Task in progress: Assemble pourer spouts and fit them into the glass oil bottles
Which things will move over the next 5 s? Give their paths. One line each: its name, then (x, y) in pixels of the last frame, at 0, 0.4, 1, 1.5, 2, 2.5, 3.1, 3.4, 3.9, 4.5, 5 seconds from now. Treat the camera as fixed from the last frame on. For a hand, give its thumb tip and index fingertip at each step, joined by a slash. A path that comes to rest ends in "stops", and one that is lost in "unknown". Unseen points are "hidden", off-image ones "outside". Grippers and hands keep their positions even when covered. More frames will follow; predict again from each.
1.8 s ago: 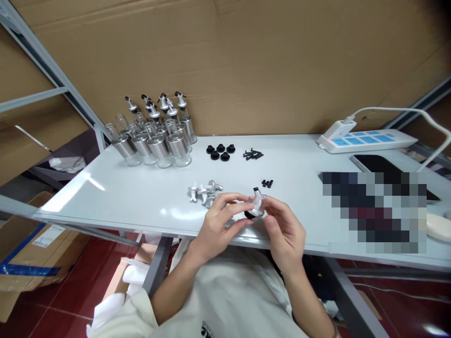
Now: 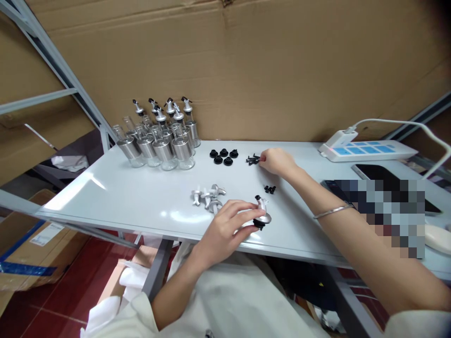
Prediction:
silver pourer spout with black stopper: (262, 215) (262, 214) (263, 219) (254, 220) (265, 225) (264, 223) (266, 219) (263, 217) (263, 218) (256, 211) (256, 210)
black flip lever: (259, 159) (286, 172) (269, 203) (270, 205) (270, 199) (264, 204) (267, 201) (263, 199) (261, 202) (256, 195) (255, 194)
left hand: (256, 226)/(268, 213) (258, 229)/(267, 213) (262, 234)/(268, 220) (250, 235)/(268, 222) (260, 239)/(273, 228) (258, 235)/(269, 223) (262, 236)/(270, 219) (258, 231)/(267, 215) (257, 234)/(266, 217) (251, 226)/(258, 206) (254, 227)/(259, 202)
right hand: (263, 163)/(261, 164) (290, 171)/(291, 177) (269, 204)/(270, 202) (269, 206)/(273, 208) (270, 207)/(276, 209) (269, 211)/(273, 212) (275, 213)/(276, 210) (257, 228)/(271, 197) (262, 224)/(267, 204) (258, 228)/(270, 203) (259, 222)/(259, 208)

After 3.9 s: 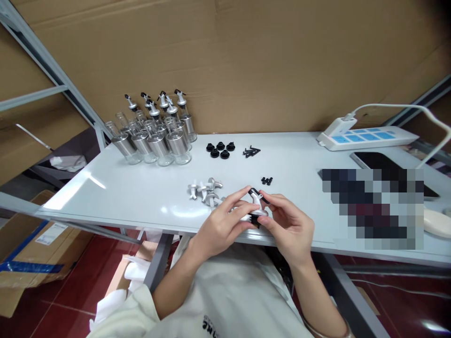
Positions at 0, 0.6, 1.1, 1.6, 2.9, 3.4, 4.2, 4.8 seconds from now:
silver pourer spout with black stopper: (256, 208) (250, 202) (250, 201) (249, 200) (263, 198) (258, 197) (285, 196) (328, 178)
black flip lever: (255, 192) (249, 186) (249, 185) (245, 186) (265, 182) (261, 182) (292, 181) (356, 161)
glass oil bottle with steel sleeve: (178, 146) (178, 146) (178, 146) (178, 146) (178, 146) (180, 146) (249, 178) (261, 196)
left hand: (251, 224)/(260, 207) (245, 216)/(251, 197) (249, 218)/(252, 193) (246, 214)/(249, 193) (249, 200)/(251, 174) (176, 129)/(173, 115) (260, 160)/(258, 157) (281, 202)/(268, 186)
right hand: (256, 214)/(260, 194) (252, 218)/(264, 193) (253, 212)/(253, 198) (254, 213)/(253, 197) (260, 205)/(265, 198) (255, 206)/(262, 199) (282, 202)/(293, 197) (320, 190)/(341, 187)

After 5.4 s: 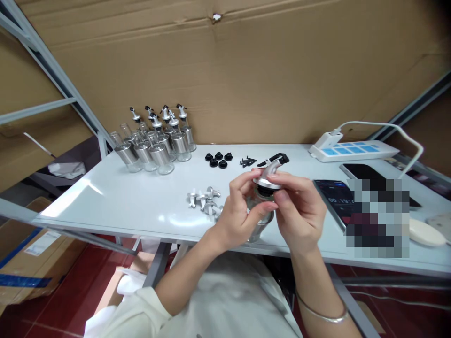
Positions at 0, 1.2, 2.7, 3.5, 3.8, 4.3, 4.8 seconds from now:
silver pourer spout with black stopper: (268, 179) (265, 184) (270, 190) (205, 120) (180, 132) (170, 131) (170, 130)
black flip lever: (274, 159) (268, 163) (276, 176) (206, 102) (177, 122) (168, 120) (169, 121)
glass oil bottle with steel sleeve: (259, 214) (255, 217) (256, 216) (204, 152) (183, 157) (178, 156) (178, 156)
left hand: (274, 208)/(257, 177) (264, 207)/(256, 185) (274, 211)/(268, 196) (213, 142)/(200, 126) (187, 139)/(177, 133) (180, 138)/(166, 127) (214, 199)/(222, 195)
right hand: (275, 191)/(268, 181) (303, 208)/(263, 190) (317, 210)/(269, 199) (323, 224)/(288, 215) (294, 220)/(270, 217) (271, 208)/(254, 212) (245, 213)/(232, 206)

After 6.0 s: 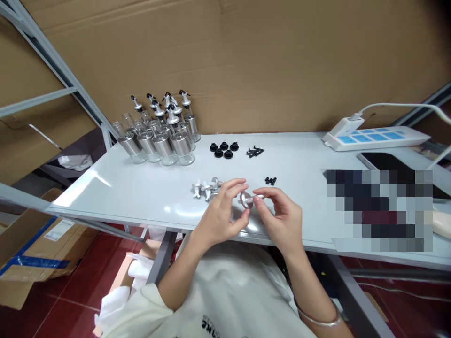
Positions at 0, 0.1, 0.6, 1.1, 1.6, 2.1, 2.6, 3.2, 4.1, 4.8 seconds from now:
silver pourer spout body: (249, 200) (250, 200) (257, 209) (253, 199) (252, 197) (253, 197) (258, 198) (255, 200) stops
small black spout tip: hidden hidden (272, 183) (276, 188) (268, 192) (271, 191) (267, 193) (264, 195) stops
left hand: (246, 210)/(250, 187) (250, 210)/(254, 192) (250, 214)/(251, 212) (246, 207)/(260, 207) (254, 213)/(261, 203) (249, 210)/(260, 205) (255, 216)/(266, 210) (248, 209)/(260, 211) stops
right hand: (254, 197)/(253, 197) (256, 197)/(255, 195) (282, 187)/(279, 183) (274, 191)/(273, 186) (274, 193)/(270, 189) (271, 194)/(267, 192) (269, 196)/(261, 191) (265, 198)/(257, 194) (267, 200)/(265, 200) (267, 198)/(261, 198)

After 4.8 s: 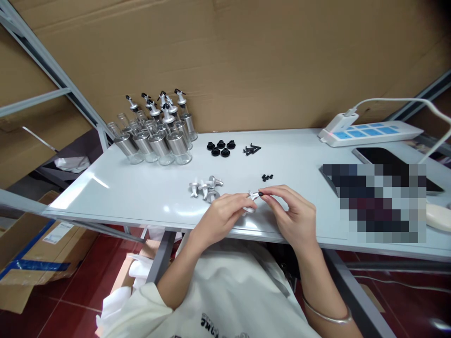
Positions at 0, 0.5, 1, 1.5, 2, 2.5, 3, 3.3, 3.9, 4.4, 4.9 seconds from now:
silver pourer spout body: (251, 199) (252, 200) (253, 201) (246, 199) (253, 199) (248, 195) (253, 199) (248, 192) (251, 192) (243, 187) (248, 193)
small black spout tip: (261, 193) (260, 195) (261, 197) (254, 186) (255, 182) (241, 182) (244, 187) (240, 181) (244, 181) (237, 175) (242, 181)
black flip lever: hidden hidden hidden hidden hidden hidden hidden hidden (252, 151) (255, 151) (252, 202)
left hand: (243, 206)/(256, 210) (244, 207)/(257, 211) (243, 207)/(258, 212) (241, 202)/(243, 197) (254, 214)/(251, 197) (253, 212)/(254, 196) (258, 219)/(257, 195) (251, 212)/(259, 192) (249, 208)/(260, 195) (243, 203)/(253, 187) (243, 204)/(256, 198)
right hand: (263, 195)/(257, 195) (264, 196)/(257, 197) (264, 197)/(258, 198) (250, 209)/(258, 205) (259, 201)/(254, 201) (254, 203)/(251, 195) (259, 203)/(255, 204) (258, 199)/(253, 198) (248, 153)/(248, 154) (254, 154)/(256, 159) (251, 205)/(250, 207)

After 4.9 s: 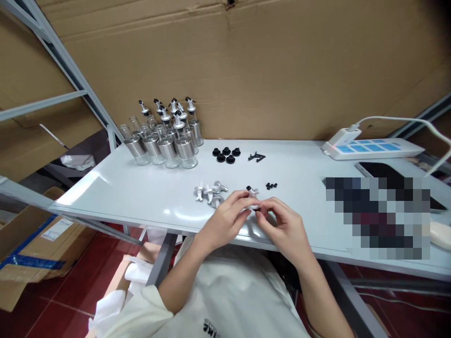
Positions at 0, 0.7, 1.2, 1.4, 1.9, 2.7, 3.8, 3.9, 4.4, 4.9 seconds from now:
silver pourer spout body: (254, 200) (255, 209) (254, 214) (254, 214) (254, 211) (253, 208) (255, 208) (258, 206) (261, 213) (259, 209)
small black spout tip: (249, 188) (257, 200) (262, 206) (262, 206) (260, 201) (258, 197) (253, 194) (255, 190) (248, 200) (252, 196)
black flip lever: (257, 208) (263, 206) (265, 214) (266, 214) (263, 204) (261, 201) (259, 196) (261, 193) (252, 194) (257, 194)
left hand: (248, 210)/(262, 205) (253, 214)/(257, 217) (259, 223)/(261, 194) (260, 226)/(269, 198) (263, 229)/(262, 192) (261, 222)/(261, 194) (262, 225)/(254, 189) (262, 227)/(255, 187) (253, 219)/(250, 185) (252, 215)/(254, 191)
right hand: (256, 212)/(255, 213) (268, 204)/(262, 202) (266, 205)/(264, 207) (266, 208)/(262, 206) (264, 210)/(262, 196) (258, 213)/(259, 192) (261, 214)/(260, 200) (263, 212)/(263, 198) (268, 211)/(261, 208) (267, 212)/(264, 200)

